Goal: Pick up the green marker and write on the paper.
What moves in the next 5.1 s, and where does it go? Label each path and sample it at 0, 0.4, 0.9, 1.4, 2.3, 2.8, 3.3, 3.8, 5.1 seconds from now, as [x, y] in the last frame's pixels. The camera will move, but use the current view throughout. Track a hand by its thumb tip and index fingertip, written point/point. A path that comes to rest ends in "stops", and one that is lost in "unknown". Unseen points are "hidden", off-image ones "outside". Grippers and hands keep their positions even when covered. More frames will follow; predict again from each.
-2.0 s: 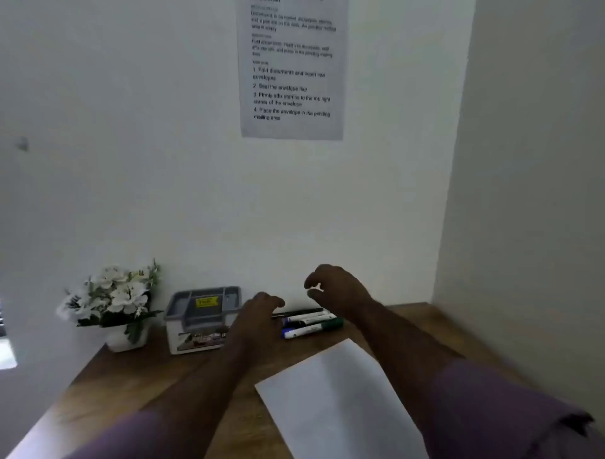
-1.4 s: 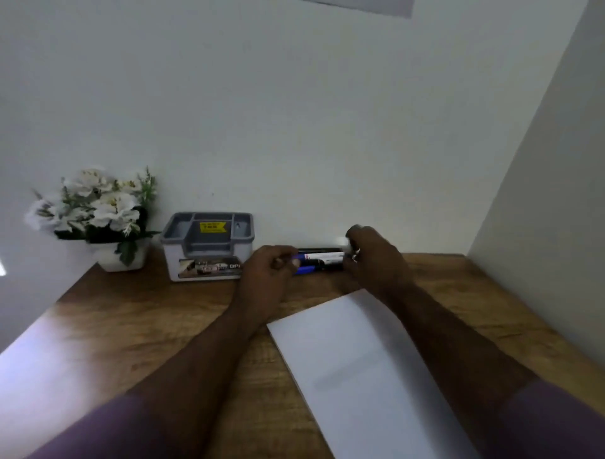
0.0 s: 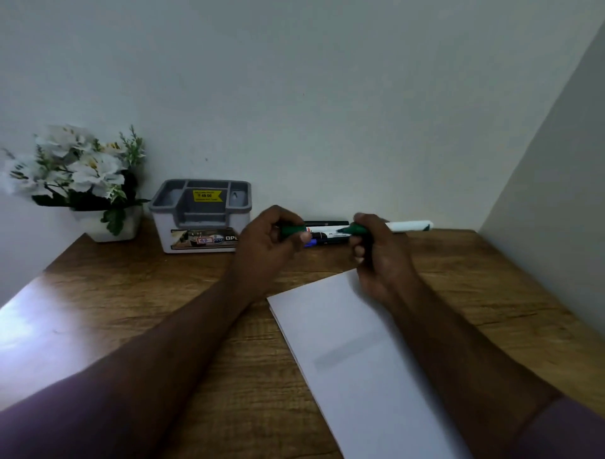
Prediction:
green marker with white barrel: [386, 227] [367, 251] [335, 253] [322, 258] [323, 262] [333, 261] [333, 260] [335, 256] [343, 251]
green marker cap: [291, 230] [277, 259] hidden hidden hidden hidden hidden hidden [279, 268]
left hand: [305, 237]/[302, 225] [297, 272]/[308, 268] [305, 297]/[307, 295] [299, 295]/[304, 295] [301, 291]/[305, 292] [304, 295]/[310, 290] [303, 296]/[312, 288] [303, 297]/[311, 291] [304, 294]/[319, 270]
right hand: [353, 218]/[359, 225] [329, 245]/[333, 255] [304, 276]/[299, 270] [294, 282]/[294, 290] [293, 292]/[295, 295] [300, 291]/[299, 294] [298, 291]/[300, 294] [304, 283]/[305, 288] [312, 273]/[313, 280]

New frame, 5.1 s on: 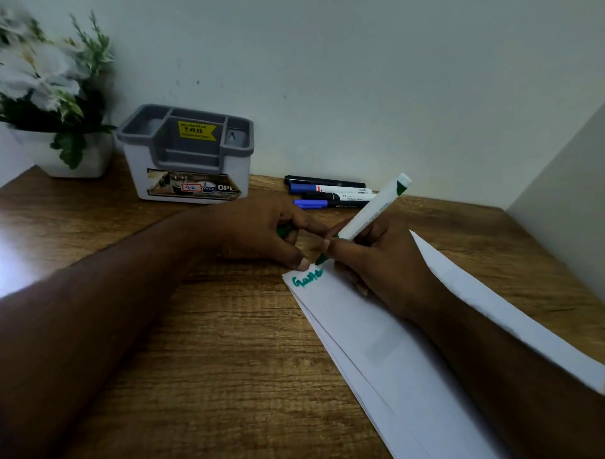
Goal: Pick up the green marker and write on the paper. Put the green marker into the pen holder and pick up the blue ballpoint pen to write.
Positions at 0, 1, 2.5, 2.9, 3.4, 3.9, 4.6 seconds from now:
green marker with white barrel: [366, 217] [375, 217] [273, 75] [226, 113] [238, 134] stops
green marker cap: [284, 230] [306, 206] [295, 18] [215, 76] [237, 119] stops
blue ballpoint pen with black barrel: [336, 203] [336, 203] [336, 203] [336, 203] [322, 203] [330, 205] [405, 195]
slim blue pen cap: [310, 203] [310, 203] [310, 203] [310, 203] [306, 204] [309, 202] [292, 218]
left hand: [313, 265]/[336, 237] [323, 213]/[326, 202] [228, 192]/[237, 191] [230, 182]/[234, 189] [267, 196]/[273, 195] [304, 198]/[314, 179] [317, 221]/[313, 224]
right hand: [325, 241]/[325, 248] [348, 211]/[340, 207] [267, 88]/[250, 44] [229, 112]/[209, 28] [317, 200]/[306, 184] [321, 210]/[312, 195] [389, 175]/[372, 148]

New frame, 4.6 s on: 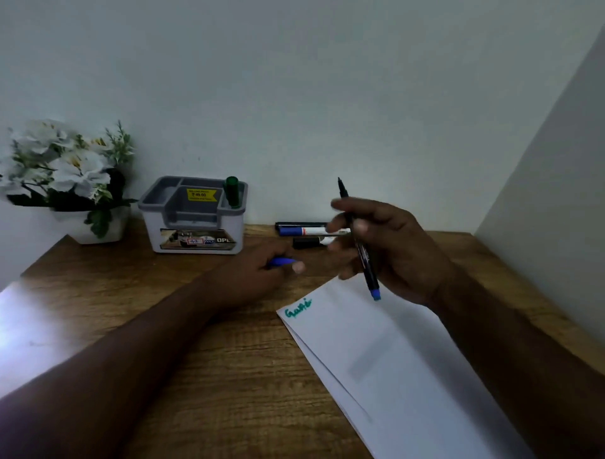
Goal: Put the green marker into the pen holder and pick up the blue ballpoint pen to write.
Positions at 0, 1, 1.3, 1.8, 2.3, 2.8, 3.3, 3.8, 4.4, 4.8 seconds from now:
blue ballpoint pen with black barrel: [360, 242] [355, 253] [354, 252] [349, 257] [349, 258] [351, 255] [352, 253] [353, 252] [357, 250] [359, 249]
slim blue pen cap: [282, 262] [281, 275] stops
left hand: [303, 263]/[300, 266] [303, 292]/[302, 286] [305, 291]/[302, 286] [305, 297]/[301, 286] stops
right hand: [350, 226]/[335, 208] [328, 268]/[326, 276] [327, 269]/[324, 275] [322, 275]/[323, 281] [323, 277]/[325, 283] [325, 274]/[325, 279] [327, 273]/[329, 279] [330, 272]/[330, 277] [333, 269]/[334, 273] [336, 268]/[337, 272]

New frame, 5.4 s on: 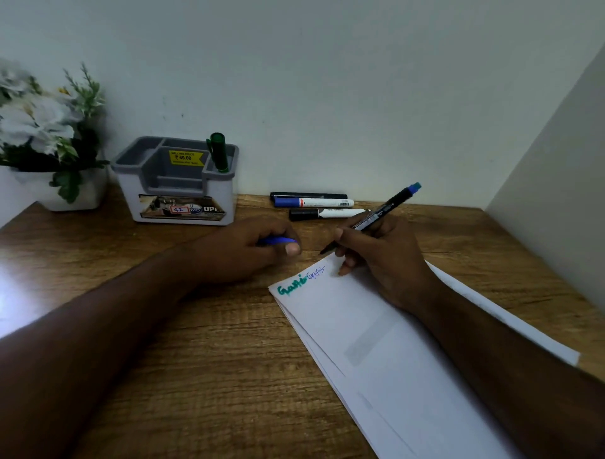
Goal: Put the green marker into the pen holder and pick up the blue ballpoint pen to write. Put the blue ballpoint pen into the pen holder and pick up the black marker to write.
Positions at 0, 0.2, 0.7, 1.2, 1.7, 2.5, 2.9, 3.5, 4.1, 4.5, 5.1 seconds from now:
blue ballpoint pen with black barrel: [371, 219] [378, 226] [341, 241] [345, 254] [329, 215] [235, 148] [235, 163] stops
slim blue pen cap: [278, 241] [276, 234] [280, 240] [287, 248] [307, 172] [241, 120] [235, 151] stops
black marker with white barrel: [327, 214] [327, 214] [327, 214] [327, 214] [327, 214] [327, 214] [327, 214] [310, 218] [313, 244] [307, 239] [351, 190]
black marker cap: [302, 215] [302, 215] [302, 215] [302, 215] [302, 215] [302, 215] [302, 215] [291, 226] [278, 240] stops
left hand: [300, 249]/[304, 249] [294, 240]/[303, 237] [301, 247]/[310, 241] [316, 261]/[322, 261] [255, 225]/[264, 207] [207, 211]/[212, 208] [248, 217]/[255, 210] [287, 203]/[286, 193] [299, 228]/[302, 229] [292, 226]/[304, 221] [285, 227]/[292, 245]
right hand: [333, 233]/[334, 240] [343, 222]/[338, 222] [317, 250]/[314, 228] [312, 254]/[304, 241] [337, 234]/[303, 196] [233, 133]/[227, 103] [282, 165]/[272, 151] [301, 224]/[291, 207] [284, 250]/[307, 251] [291, 241]/[303, 240] [345, 191]/[339, 149]

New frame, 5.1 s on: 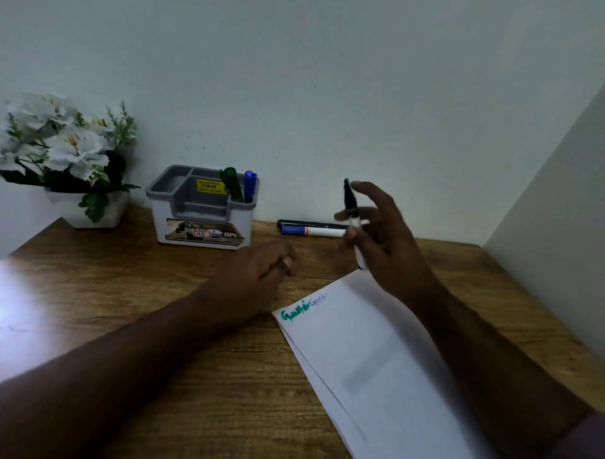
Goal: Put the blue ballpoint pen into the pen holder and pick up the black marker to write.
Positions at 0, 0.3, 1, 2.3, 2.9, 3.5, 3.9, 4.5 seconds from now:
black marker with white barrel: [354, 222] [378, 215] [372, 251] [367, 254] [384, 255] [377, 266] [379, 261] [381, 256]
black marker cap: [283, 266] hidden hidden hidden hidden [305, 285] stops
left hand: [291, 256]/[297, 274] [326, 326]/[326, 286] [325, 327]/[327, 288] [322, 327]/[324, 290] [344, 316]/[317, 299] stops
right hand: [349, 225]/[345, 188] [359, 215]/[360, 192] [344, 267]/[346, 267] [336, 270]/[339, 280] [347, 263]/[351, 266] [345, 284]/[341, 282] [347, 282]/[344, 280] [351, 276]/[349, 280]

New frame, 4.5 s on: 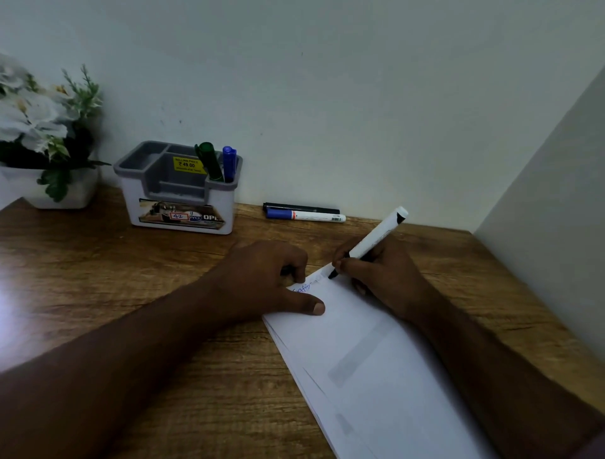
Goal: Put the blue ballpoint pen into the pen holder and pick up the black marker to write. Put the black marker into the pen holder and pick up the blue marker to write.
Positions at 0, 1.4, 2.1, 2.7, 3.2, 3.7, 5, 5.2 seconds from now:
black marker with white barrel: [370, 241] [360, 234] [367, 228] [351, 241] [303, 187] [151, 100] [180, 172] [180, 172]
black marker cap: [286, 271] [287, 271] [283, 249] [294, 250] [283, 137] [143, 63] [160, 156] [160, 156]
blue marker with white barrel: [305, 216] [305, 216] [305, 216] [305, 216] [305, 216] hidden [319, 231] [367, 209]
wide blue marker cap: [279, 214] [279, 214] [279, 214] [279, 214] [279, 214] hidden [293, 229] [269, 214]
left hand: [327, 306]/[300, 285] [328, 305]/[302, 286] [315, 253]/[310, 205] [316, 265]/[317, 212] [268, 243]/[280, 222] [216, 229]/[226, 221] [277, 235]/[289, 209] [278, 212]/[280, 203]
right hand: [338, 262]/[336, 265] [330, 254]/[331, 263] [350, 227]/[340, 227] [316, 245]/[310, 245] [319, 216]/[277, 164] [168, 111]/outside [297, 237]/[316, 235] [346, 202]/[352, 218]

